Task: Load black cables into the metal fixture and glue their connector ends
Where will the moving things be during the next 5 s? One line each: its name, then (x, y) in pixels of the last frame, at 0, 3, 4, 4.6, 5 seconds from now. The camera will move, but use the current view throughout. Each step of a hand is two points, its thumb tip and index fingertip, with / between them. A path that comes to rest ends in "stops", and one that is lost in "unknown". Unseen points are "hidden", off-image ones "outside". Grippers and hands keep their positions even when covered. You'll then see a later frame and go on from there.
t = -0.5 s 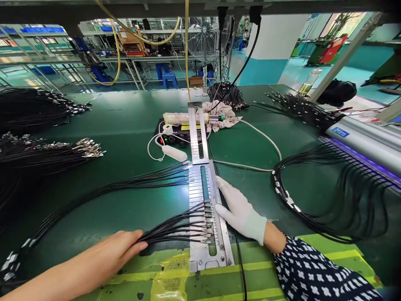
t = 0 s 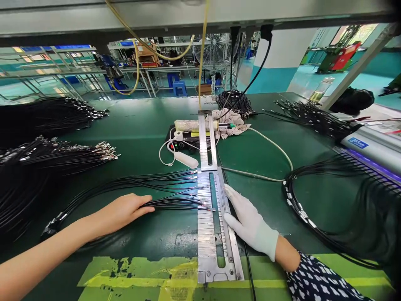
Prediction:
bundle of black cables: hidden outside (131, 204) (133, 197) (143, 183)

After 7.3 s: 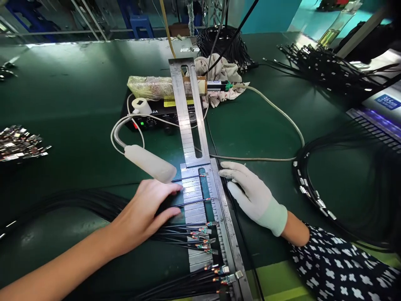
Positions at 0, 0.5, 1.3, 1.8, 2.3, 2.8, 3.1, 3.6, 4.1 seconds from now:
bundle of black cables: (103, 205) (103, 196) (107, 205) (96, 208) (105, 197) (103, 206) (99, 209) (105, 205) (103, 206)
left hand: (174, 201)/(183, 189) (163, 186)/(182, 181) (163, 194)/(183, 183) (173, 207)/(176, 210) (163, 188)/(184, 186) (162, 199)/(183, 190) (170, 229)/(173, 231) (171, 197)/(188, 193) (166, 202)/(186, 192)
right hand: (231, 182)/(218, 173) (229, 181)/(217, 172) (227, 183)/(211, 177) (231, 188)/(218, 177) (230, 186)/(218, 178) (231, 188)/(217, 182) (235, 197)/(221, 187) (234, 194)/(221, 184) (234, 193)/(220, 185)

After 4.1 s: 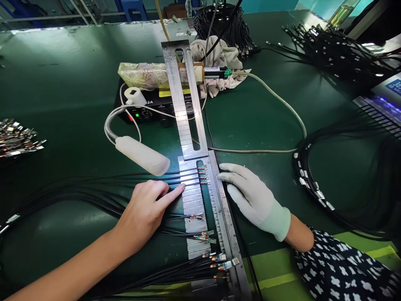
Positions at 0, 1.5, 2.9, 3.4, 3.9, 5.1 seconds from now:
bundle of black cables: (100, 199) (107, 198) (96, 200) (93, 202) (101, 195) (85, 207)
left hand: (164, 195)/(184, 186) (168, 197)/(186, 191) (172, 212)/(189, 200) (168, 219)/(176, 218) (159, 212)/(182, 204) (169, 230)/(176, 232)
right hand: (232, 187)/(218, 178) (230, 186)/(219, 178) (234, 195)/(221, 185) (234, 199)/(222, 189) (234, 197)/(222, 189) (235, 202)/(224, 192)

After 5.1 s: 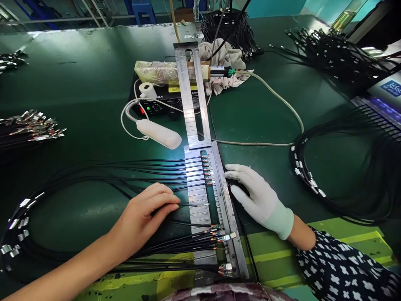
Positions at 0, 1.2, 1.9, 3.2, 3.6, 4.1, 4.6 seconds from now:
bundle of black cables: (107, 177) (117, 173) (105, 178) (94, 189) (107, 180) (113, 177) (108, 178)
left hand: (174, 206)/(181, 207) (185, 215)/(195, 192) (173, 208)/(191, 201) (176, 223)/(182, 223) (171, 209)/(192, 207) (179, 210)/(194, 202) (174, 217)/(194, 205)
right hand: (234, 186)/(224, 177) (233, 184)/(223, 177) (234, 191)/(223, 182) (237, 195)/(225, 186) stops

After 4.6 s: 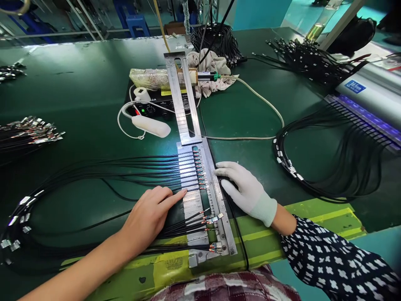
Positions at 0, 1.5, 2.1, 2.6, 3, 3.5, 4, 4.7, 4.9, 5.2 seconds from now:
bundle of black cables: (107, 169) (111, 168) (110, 168) (98, 175) (107, 172) (114, 168) (112, 172) (109, 167) (113, 165) (118, 163)
left hand: (168, 205)/(186, 194) (172, 205)/(185, 198) (171, 203)/(186, 199) (175, 218)/(183, 214) (166, 206)/(186, 203) (167, 208)/(186, 201) (179, 229)/(184, 225) (167, 207)/(183, 199) (171, 201)/(178, 197) (168, 206)/(180, 198)
right hand: (225, 182)/(214, 175) (225, 187)/(214, 180) (225, 187)/(215, 181) (226, 192)/(217, 185) (226, 191)/(216, 184) (226, 189)/(217, 182) (214, 191)/(208, 182) (227, 182)/(220, 178) stops

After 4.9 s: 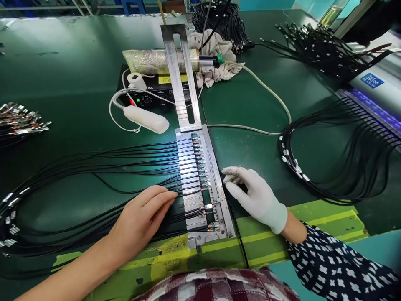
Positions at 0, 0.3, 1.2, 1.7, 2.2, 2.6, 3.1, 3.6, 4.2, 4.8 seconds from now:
bundle of black cables: (103, 163) (109, 160) (95, 168) (108, 164) (112, 161) (105, 168) (110, 164) (112, 163) (115, 163) (104, 169)
left hand: (169, 201)/(177, 197) (166, 206)/(179, 198) (177, 223)/(181, 227) (166, 205)/(188, 200) (170, 206)/(188, 199) (176, 225)/(186, 215) (157, 215)/(182, 206) unknown
right hand: (229, 182)/(222, 176) (229, 182)/(222, 176) (236, 213)/(217, 218) (234, 183)/(221, 184) (233, 197)/(214, 195) (236, 202)/(216, 195) (235, 197)/(220, 188) (234, 198)/(219, 189) (233, 206)/(215, 200) (235, 207)/(218, 201)

